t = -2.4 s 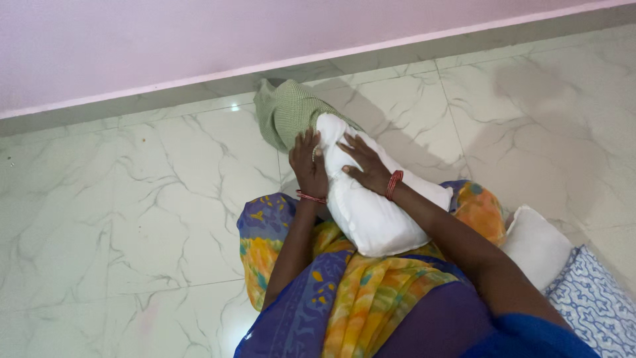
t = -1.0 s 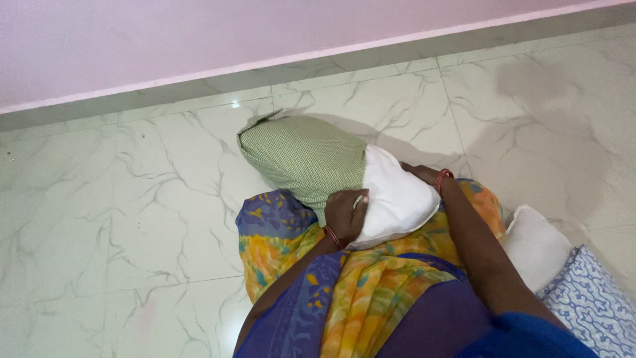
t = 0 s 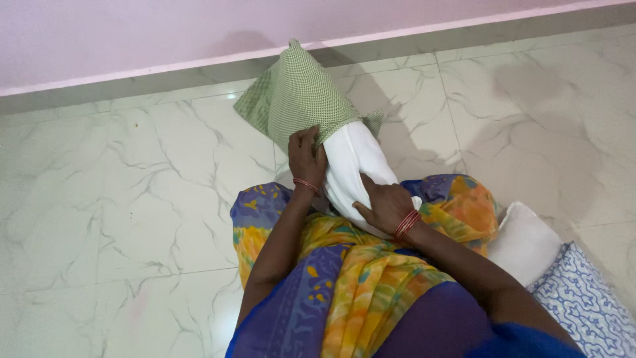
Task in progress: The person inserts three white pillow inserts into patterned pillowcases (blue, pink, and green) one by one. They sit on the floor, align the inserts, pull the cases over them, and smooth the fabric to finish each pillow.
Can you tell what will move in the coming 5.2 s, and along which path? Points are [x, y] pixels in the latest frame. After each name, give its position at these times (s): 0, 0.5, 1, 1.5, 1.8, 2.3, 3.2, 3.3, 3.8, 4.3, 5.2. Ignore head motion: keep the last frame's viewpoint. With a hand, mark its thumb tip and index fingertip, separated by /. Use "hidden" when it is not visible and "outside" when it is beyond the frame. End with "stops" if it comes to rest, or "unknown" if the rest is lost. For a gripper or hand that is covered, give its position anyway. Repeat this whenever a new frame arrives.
white pillow insert: [356, 171] [370, 172] [361, 201] [339, 199] [369, 197] [360, 191] [367, 160] [361, 166] [380, 168] [394, 169] [386, 172]
green checked pillowcase: [296, 99] [301, 102] [310, 114] [330, 114] [352, 106] [365, 107] [377, 98] [376, 100] [374, 101] [364, 113] [352, 113]
left hand: [320, 146]/[318, 128] [350, 130]/[351, 120] [371, 163]/[375, 148] [380, 184]/[384, 168] [357, 176]/[363, 159] [316, 163]/[314, 163] [317, 158]/[311, 149] [326, 155]/[329, 148] [328, 165]/[339, 182] [322, 192]/[320, 212] [379, 196]/[380, 171]
right hand: [356, 206]/[364, 173] [361, 207]/[362, 179] [355, 200]/[358, 177] [367, 179]/[364, 166] [387, 170]/[390, 166] [396, 182]/[401, 179] [385, 174]/[386, 152] [374, 184]/[371, 158] [352, 181]/[351, 173] [340, 172]/[341, 156] [383, 205]/[389, 201]

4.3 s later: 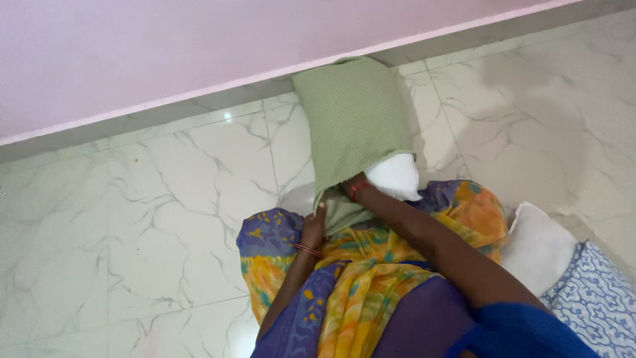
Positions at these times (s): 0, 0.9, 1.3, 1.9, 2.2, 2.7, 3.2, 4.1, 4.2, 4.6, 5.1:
white pillow insert: [392, 175] [382, 179] [367, 178] [367, 182] [367, 181] [335, 192] [356, 196] hidden hidden hidden hidden
green checked pillowcase: [356, 124] [344, 125] [337, 128] [337, 124] [338, 129] [334, 138] [345, 146] [333, 112] [343, 135] [347, 150] [348, 149]
left hand: [322, 204]/[321, 224] [378, 204]/[377, 179] [357, 187]/[348, 170] [358, 188]/[362, 172] [372, 202]/[382, 189] [361, 182]/[358, 178] [340, 204]/[333, 201] [358, 197]/[358, 184] [360, 198]/[359, 189] [339, 172]/[336, 165] [351, 171]/[318, 137]
right hand: [338, 183]/[338, 167] [383, 212]/[389, 208] [380, 201]/[387, 192] [375, 213]/[380, 207] [382, 214]/[392, 214] [369, 251]/[375, 241] [403, 163]/[411, 166] [374, 159]/[362, 136] [374, 167]/[359, 153] [376, 198]/[375, 197] [375, 198]/[371, 192]

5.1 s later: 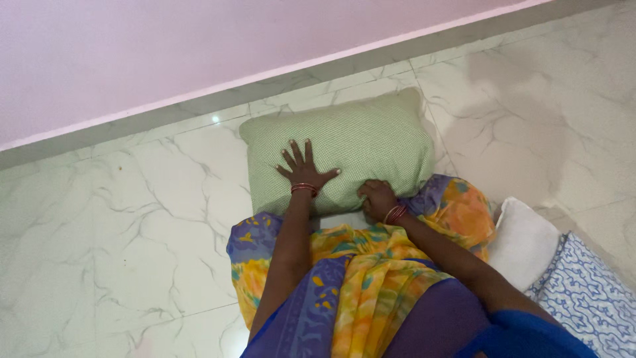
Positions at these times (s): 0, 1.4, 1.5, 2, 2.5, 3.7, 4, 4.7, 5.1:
left hand: [342, 174]/[307, 140] [341, 182]/[310, 147] [341, 181]/[310, 147] [341, 185]/[310, 149] [341, 185]/[309, 148] [341, 185]/[309, 149] [336, 186]/[308, 150] [340, 185]/[309, 150] [339, 180]/[308, 151]
right hand: [366, 200]/[362, 194] [324, 154]/[337, 125] [332, 145]/[348, 119] [361, 145]/[384, 124] [369, 154]/[390, 133] [388, 150]/[418, 142] [332, 178]/[346, 153] [373, 136]/[396, 121] [389, 154]/[407, 137]

